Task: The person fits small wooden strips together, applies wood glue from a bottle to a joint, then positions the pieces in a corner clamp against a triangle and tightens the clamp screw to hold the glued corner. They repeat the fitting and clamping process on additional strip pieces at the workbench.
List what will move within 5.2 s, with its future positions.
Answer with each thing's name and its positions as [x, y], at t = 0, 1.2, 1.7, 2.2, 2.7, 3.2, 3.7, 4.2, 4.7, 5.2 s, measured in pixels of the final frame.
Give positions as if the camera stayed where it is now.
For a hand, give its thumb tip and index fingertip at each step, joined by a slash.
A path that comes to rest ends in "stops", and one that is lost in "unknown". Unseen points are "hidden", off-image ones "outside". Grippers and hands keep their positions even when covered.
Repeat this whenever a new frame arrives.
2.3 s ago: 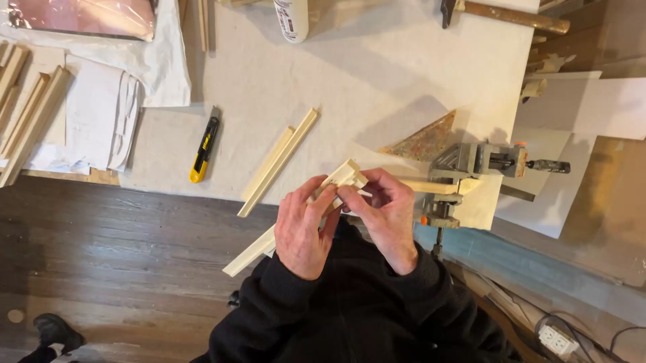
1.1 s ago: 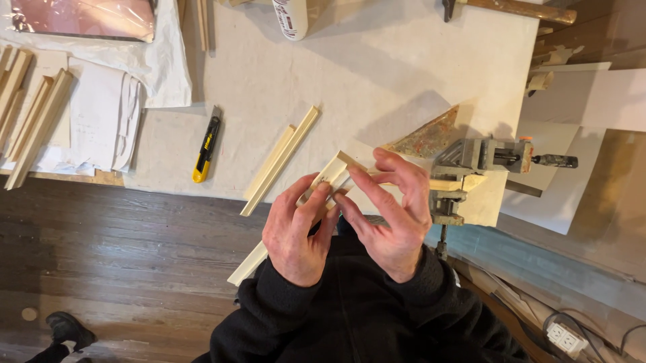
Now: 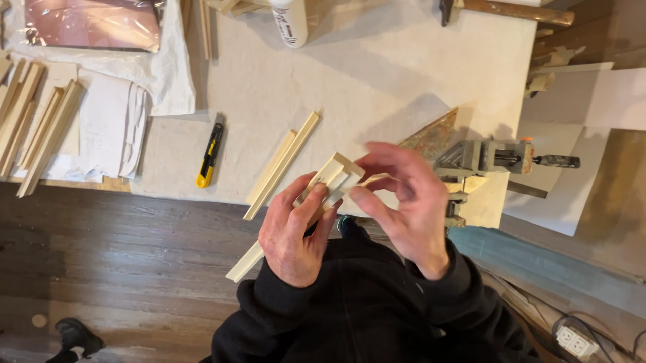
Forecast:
left hand: [334, 204]/[319, 186] [332, 208]/[317, 193] [336, 211]/[319, 198] [335, 211]/[316, 199] [337, 211]/[316, 197] [327, 211]/[314, 186] [327, 205]/[323, 185] [323, 204]/[320, 184] [325, 205]/[319, 183] [317, 200]/[311, 177]
right hand: [355, 186]/[364, 152] [340, 197]/[342, 175] [341, 195]/[344, 177] [340, 197]/[343, 177] [339, 195]/[342, 177] [341, 188]/[345, 175] [339, 189]/[342, 178] [336, 189]/[337, 179] [336, 187]/[340, 176] [331, 180]/[331, 172]

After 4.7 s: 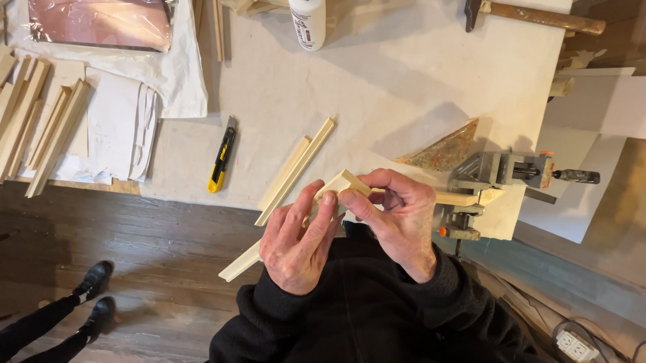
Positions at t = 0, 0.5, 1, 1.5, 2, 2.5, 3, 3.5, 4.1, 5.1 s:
long pale wooden strip: [285, 225] [280, 218] [237, 264] [238, 277] [235, 284] [246, 289] [246, 291] [249, 289] [250, 286] [237, 298]
short pale wooden strip: hidden hidden [274, 239] [267, 257] [266, 268] [280, 282] [279, 285] [282, 284] [283, 282] [269, 288]
white glue bottle with brown nozzle: [308, 19] [308, 19] [328, 36] [375, 78] [544, 68] [476, 145] [454, 144] [455, 141] [466, 128] [362, 59]
left hand: [334, 212]/[330, 191] [326, 206]/[321, 183] [280, 236]/[269, 214] [281, 243]/[268, 223] [286, 251]/[271, 228] [308, 270]/[300, 244] [310, 275]/[304, 247] [313, 277]/[307, 247] [313, 276]/[308, 243] [297, 282]/[286, 250]
right hand: [346, 195]/[351, 183] [342, 187]/[341, 178] [352, 36]/[315, 32] [347, 95]/[362, 67] [503, 95]/[560, 45] [487, 162]/[455, 115] [438, 166]/[434, 121] [432, 171]/[441, 122] [440, 168]/[476, 111] [334, 95]/[339, 36]

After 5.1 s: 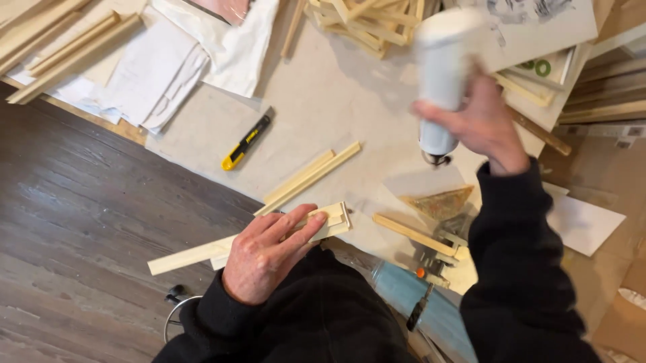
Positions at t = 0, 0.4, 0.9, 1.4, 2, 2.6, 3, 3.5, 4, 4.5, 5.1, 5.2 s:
long pale wooden strip: [246, 240] [224, 255] [235, 234] [308, 218] [315, 221] [316, 227] [314, 226] [308, 229] [307, 230] [308, 230] [315, 232] [316, 231]
short pale wooden strip: [283, 243] [260, 254] [268, 240] [334, 236] [341, 242] [341, 248] [340, 249] [338, 247] [337, 249] [338, 249] [342, 252] [343, 250]
white glue bottle with brown nozzle: [444, 83] [375, 45] [367, 40] stops
left hand: [308, 248]/[320, 212] [288, 252]/[291, 217] [292, 246]/[303, 208] [348, 251]/[375, 218] [354, 256]/[385, 224] [355, 263]/[387, 230] [354, 262]/[386, 230] [355, 259]/[386, 226] [354, 257]/[385, 223] [354, 260]/[383, 224] [357, 264]/[387, 230] [356, 263]/[386, 228]
right hand: [419, 98]/[441, 54] [347, 65]/[347, 63] [346, 145]/[328, 130] [420, 243]/[409, 220] [431, 262]/[414, 239] [423, 237]/[412, 213] [438, 279]/[418, 277] [423, 268]/[407, 246] [420, 280]/[406, 245] [451, 277]/[431, 238] [462, 306]/[429, 267] [456, 292]/[425, 259]

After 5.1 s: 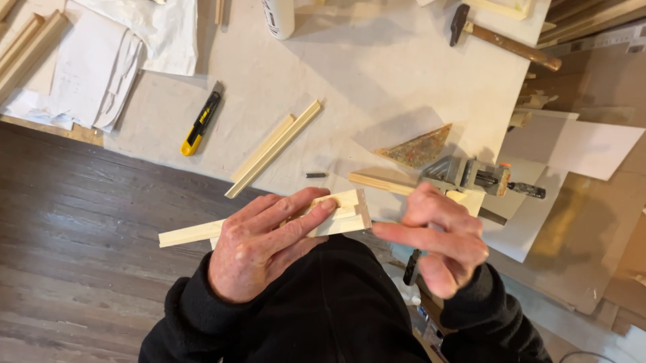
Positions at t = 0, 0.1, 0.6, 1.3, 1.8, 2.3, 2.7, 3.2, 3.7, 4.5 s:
long pale wooden strip: [259, 219] [262, 218] [252, 210] [391, 160] [489, 166] [513, 167] [495, 148] [489, 145] [514, 155] [514, 155]
short pale wooden strip: [291, 232] [293, 230] [287, 221] [382, 202] [458, 206] [487, 212] [424, 192] [429, 188] [434, 193] [434, 193]
paint-stained triangle: [421, 149] [421, 149] [421, 149] [421, 149] [421, 149] [421, 149] [421, 149] [421, 149] [418, 153] [403, 146]
left hand: [317, 240]/[331, 199] [317, 239]/[331, 197] [317, 226]/[331, 188] [383, 261]/[417, 255] [445, 239]/[474, 233] [489, 226]/[515, 218] [423, 197]/[432, 181] [435, 198]/[428, 190] [422, 162]/[427, 152] [420, 146]/[418, 128]
right hand: [424, 257]/[388, 226] [421, 245]/[387, 219] [447, 220]/[428, 233] [382, 187]/[385, 125] [465, 169]/[469, 116] [509, 162]/[506, 127] [488, 133]/[521, 108] [480, 131]/[510, 104] [481, 268]/[460, 260] [474, 281]/[478, 285]

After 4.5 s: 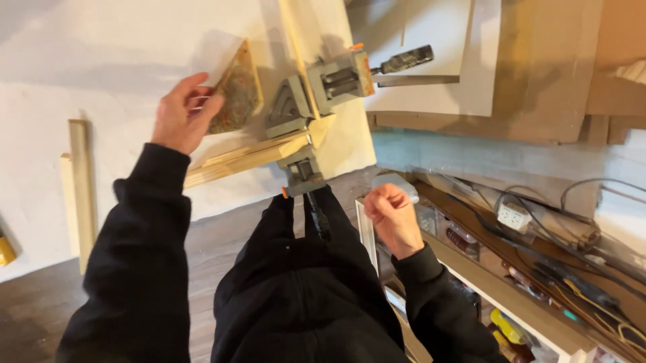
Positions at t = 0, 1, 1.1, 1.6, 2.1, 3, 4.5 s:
long pale wooden strip: [298, 45] [291, 47] [290, 46] [289, 43] [290, 44] [272, 40] [272, 40]
short pale wooden strip: [257, 152] [257, 152] [257, 152] [257, 152] [257, 152] [254, 157] [278, 144]
paint-stained triangle: [232, 96] [275, 107] [277, 107] [283, 104] [285, 104] [275, 114] [282, 100]
left hand: [218, 99]/[207, 76] [257, 108]/[259, 75] [259, 108]/[261, 76] [268, 109]/[264, 75] [267, 109]/[266, 76] [217, 179]/[227, 152] [275, 165]/[285, 149]
right hand: [376, 200]/[381, 202] [301, 61]/[301, 27] [298, 62]/[298, 28] [295, 59]/[299, 26] [302, 60]/[299, 27] [279, 137]/[251, 98] [305, 235]/[319, 215]

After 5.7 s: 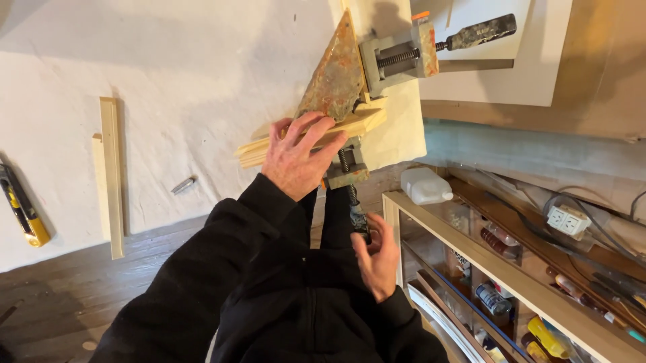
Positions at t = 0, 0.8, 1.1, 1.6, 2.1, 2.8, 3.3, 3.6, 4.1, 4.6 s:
long pale wooden strip: [345, 10] [345, 10] [345, 10] [357, 3] [356, 5] [353, 10] [353, 10] [353, 10] [346, 15] [346, 14]
short pale wooden strip: [333, 130] [335, 128] [336, 122] [345, 125] [342, 123] [343, 124] [341, 124] [342, 124] [348, 120] [346, 120]
black clamp screw handle: [481, 32] [481, 32] [481, 32] hidden hidden [474, 44] [473, 44] [481, 32] hidden hidden
left hand: [328, 149]/[341, 133] [334, 148]/[346, 131] [344, 143]/[350, 122] [366, 148]/[374, 101] [363, 141]/[376, 107] [364, 140]/[373, 110] stops
right hand: [363, 229]/[361, 216] [375, 213]/[351, 227] [402, 186]/[399, 188] outside [351, 2]/outside [481, 40]/[477, 37] [477, 32]/[467, 49] [482, 52]/[478, 27] outside outside

